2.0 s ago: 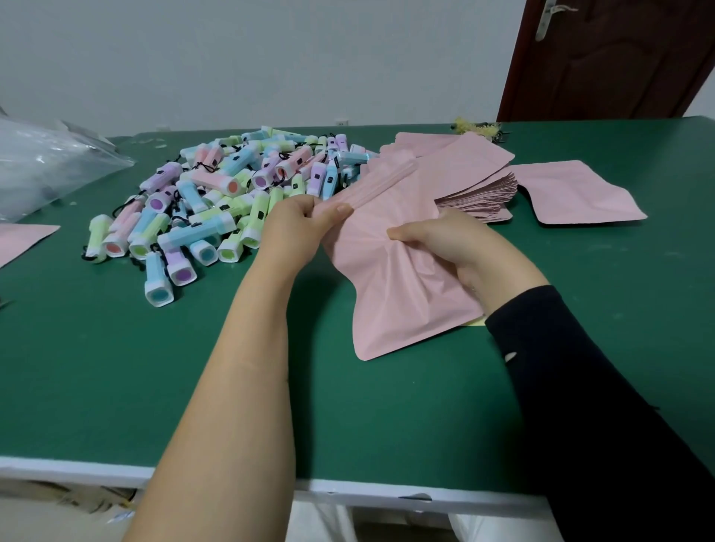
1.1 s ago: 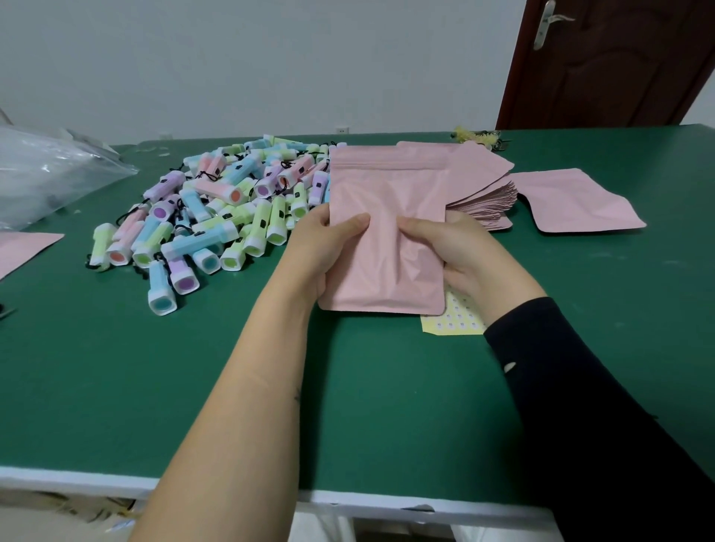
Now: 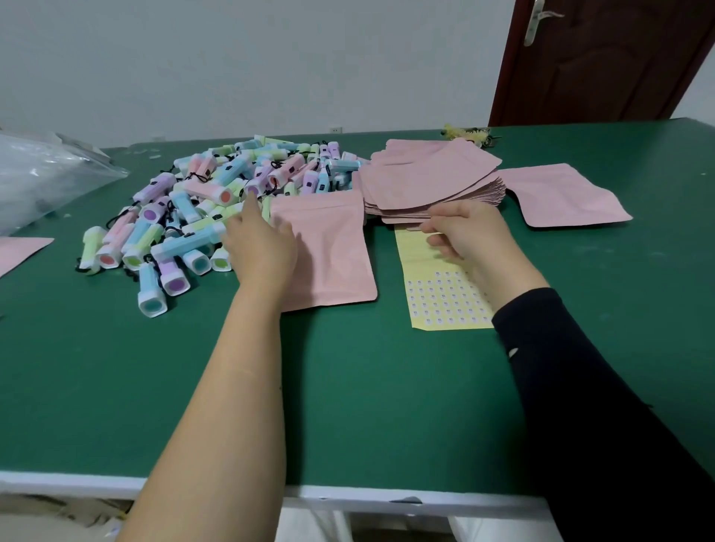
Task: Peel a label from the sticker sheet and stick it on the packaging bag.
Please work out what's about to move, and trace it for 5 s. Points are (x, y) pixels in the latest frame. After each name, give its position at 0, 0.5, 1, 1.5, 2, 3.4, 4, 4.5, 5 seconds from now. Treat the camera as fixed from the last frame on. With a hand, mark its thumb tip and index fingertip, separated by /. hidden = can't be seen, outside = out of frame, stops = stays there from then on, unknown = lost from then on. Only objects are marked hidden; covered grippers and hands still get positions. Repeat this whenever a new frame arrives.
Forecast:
filled pink packaging bag: (324, 250) (307, 255) (307, 255) (307, 255) (307, 255) hidden hidden (397, 287) (383, 275)
yellow sticker sheet: (440, 279) (459, 290) (455, 290) (451, 286) (447, 284) (467, 318) stops
small round label sticker: hidden hidden hidden hidden (436, 259) hidden hidden hidden (447, 192)
left hand: (280, 221)/(249, 192) (431, 286)/(428, 258) (427, 273)/(421, 265) (421, 265)/(420, 258) (420, 264)/(418, 256) unknown
right hand: (435, 220)/(427, 208) (437, 281)/(433, 262) (432, 278)/(431, 269) (431, 275)/(430, 266) (435, 255)/(432, 261) (413, 208)/(400, 232) (432, 194)/(412, 204) (434, 212)/(431, 208) (453, 197)/(451, 187)

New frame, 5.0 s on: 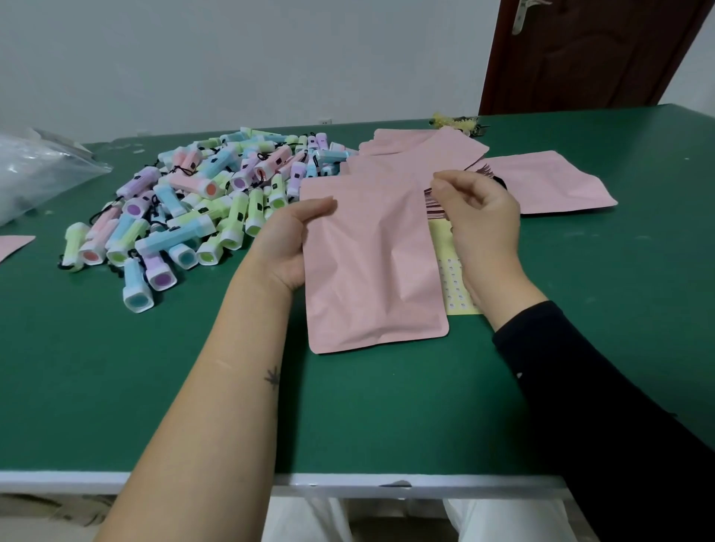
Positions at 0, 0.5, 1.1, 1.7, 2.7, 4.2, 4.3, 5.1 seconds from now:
filled pink packaging bag: (371, 264) (367, 267) (368, 264) (365, 260) (376, 236) (358, 196) (357, 192) (366, 208)
small round label sticker: (433, 179) (390, 215) (387, 226) hidden (398, 198) (367, 153) (355, 148) (350, 167)
left hand: (337, 211)/(355, 207) (337, 216)/(353, 215) (334, 214)/(349, 215) (334, 212)/(347, 209) (358, 216)/(362, 205) (335, 201)/(340, 195) (334, 199)/(341, 195) (357, 210)/(353, 205)
right hand: (440, 184)/(437, 174) (398, 216)/(390, 212) (393, 223)/(384, 222) (390, 218)/(386, 227) (394, 218)/(394, 226) (397, 215)/(398, 205) (396, 212)/(395, 207) (391, 218)/(391, 211)

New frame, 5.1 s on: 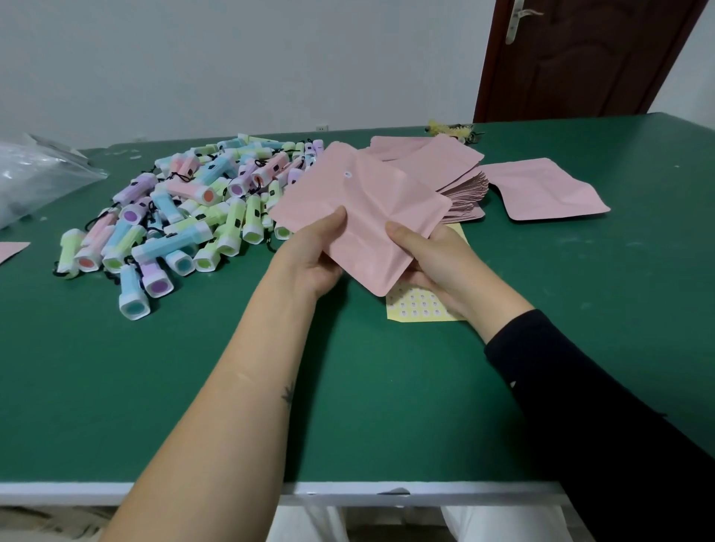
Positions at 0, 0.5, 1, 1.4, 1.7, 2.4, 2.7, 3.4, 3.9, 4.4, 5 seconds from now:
filled pink packaging bag: (363, 215) (354, 215) (359, 210) (395, 202) (380, 218) (570, 153) (619, 158) (534, 175) (533, 176) (531, 177) (542, 181)
small round label sticker: (347, 174) (339, 173) (339, 175) (367, 166) (345, 186) hidden hidden (532, 155) (531, 155) (529, 155) (544, 161)
left hand: (354, 216)/(350, 211) (306, 210)/(304, 210) (301, 211)/(300, 208) (312, 195)/(319, 211) (301, 187)/(309, 219) (321, 211)/(330, 217) (374, 244)/(381, 253) (377, 251)/(386, 253) stops
right hand: (388, 224)/(388, 218) (381, 231)/(379, 224) (396, 214)/(396, 213) (450, 189)/(439, 193) (435, 194)/(425, 210) (585, 180)/(576, 185) (600, 198)/(603, 185) (543, 194)/(561, 196) (555, 198)/(605, 180) (574, 210)/(575, 196) (578, 211)/(565, 203)

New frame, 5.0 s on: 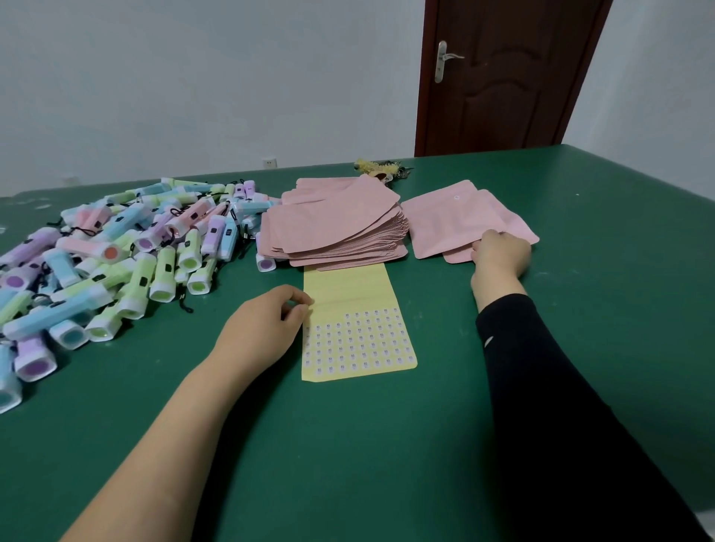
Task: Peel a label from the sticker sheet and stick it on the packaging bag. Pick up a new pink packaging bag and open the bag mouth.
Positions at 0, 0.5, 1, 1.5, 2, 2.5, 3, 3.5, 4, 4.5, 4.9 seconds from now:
empty pink packaging bag: (336, 216) (336, 216) (336, 216) (336, 216) (336, 216) (336, 216) (299, 219) (296, 220) (221, 174) (164, 221) (198, 250)
small round label sticker: (457, 199) hidden hidden hidden hidden hidden hidden hidden hidden (448, 212) (448, 212)
left hand: (301, 301)/(310, 302) (301, 301)/(308, 300) (301, 301)/(310, 301) (303, 303)/(310, 301) (304, 304)/(310, 302) (311, 307)/(314, 298) (311, 308)/(313, 297) (309, 309)/(313, 298) (289, 278)/(279, 256) (211, 249)/(199, 238) (285, 262)/(265, 258)
right hand: (492, 244)/(480, 237) (500, 237)/(498, 238) (496, 242)/(493, 243) (495, 249)/(486, 246) (435, 231)/(429, 226) (390, 228)/(371, 196) (357, 247)/(348, 252) (344, 242)/(347, 250) (331, 176)/(331, 183) (290, 247)/(283, 238) (286, 248)/(278, 259)

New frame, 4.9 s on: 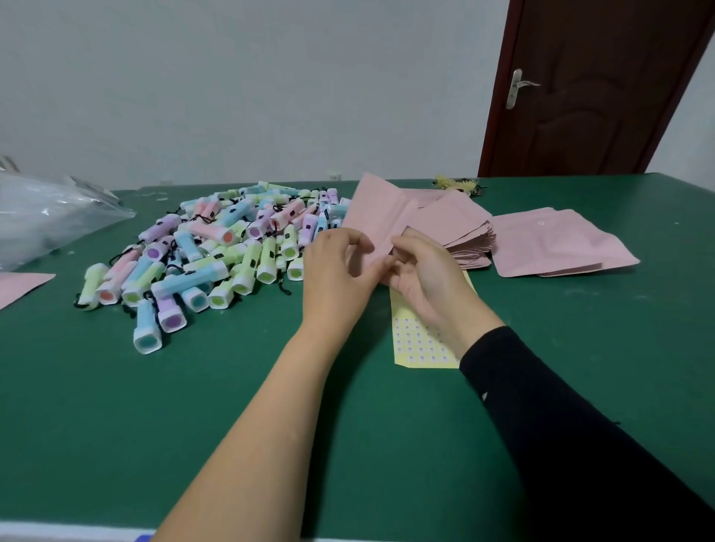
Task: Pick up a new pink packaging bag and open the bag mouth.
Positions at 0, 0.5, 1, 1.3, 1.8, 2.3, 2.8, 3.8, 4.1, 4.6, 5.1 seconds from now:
empty pink packaging bag: (374, 218) (375, 220) (376, 217) (379, 210) (382, 206) (337, 214) (364, 204) (374, 207) (367, 212) (362, 215) (343, 213)
left hand: (388, 254)/(372, 248) (384, 249)/(366, 240) (384, 245)/(368, 239) (376, 237)/(373, 238) (367, 230)/(374, 233) (360, 235)/(365, 243) (363, 231)/(376, 226) (368, 237)/(371, 242) (363, 240)/(367, 247) (364, 242)/(365, 252) (358, 240)/(362, 248)
right hand: (388, 242)/(388, 249) (385, 249)/(362, 231) (386, 243)/(365, 230) (387, 237)/(371, 226) (386, 229)/(371, 227) (379, 237)/(362, 199) (383, 240)/(363, 237) (388, 243)/(382, 260) (383, 238)/(379, 253) (384, 239)/(379, 249) (399, 237)/(379, 244)

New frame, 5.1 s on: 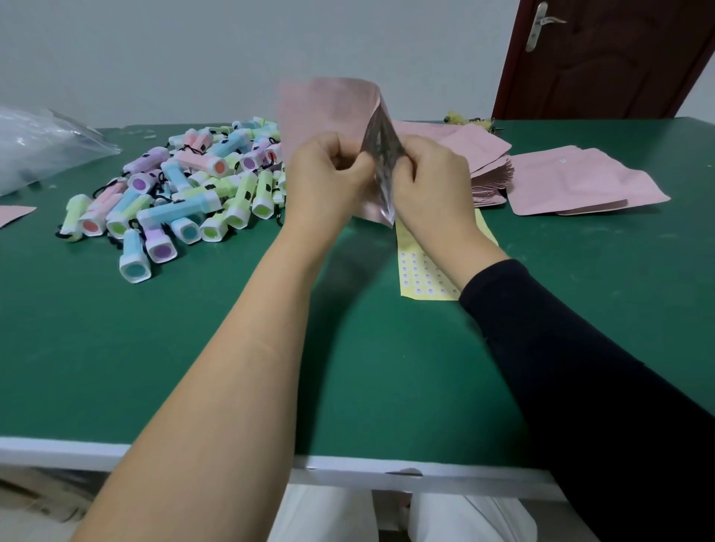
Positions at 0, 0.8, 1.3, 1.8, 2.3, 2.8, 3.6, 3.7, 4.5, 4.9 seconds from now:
empty pink packaging bag: (346, 129) (347, 142) (377, 155) (332, 140) (381, 133) (371, 135) (390, 154) (390, 154) (385, 143) (383, 138)
left hand: (363, 160)/(368, 167) (358, 182)/(353, 145) (346, 190)/(340, 116) (342, 168)/(326, 103) (396, 195)/(385, 122) (382, 130)/(416, 150) (409, 170)/(418, 174) (411, 171)/(417, 176) (375, 127)/(431, 159) (361, 127)/(428, 155)
right hand: (409, 156)/(387, 166) (365, 207)/(353, 144) (415, 193)/(403, 145) (351, 166)/(338, 188) (388, 165)/(372, 127) (369, 169)/(358, 138) (380, 211)/(365, 209) (381, 210)/(366, 210) (372, 170)/(369, 151) (365, 171)/(363, 149)

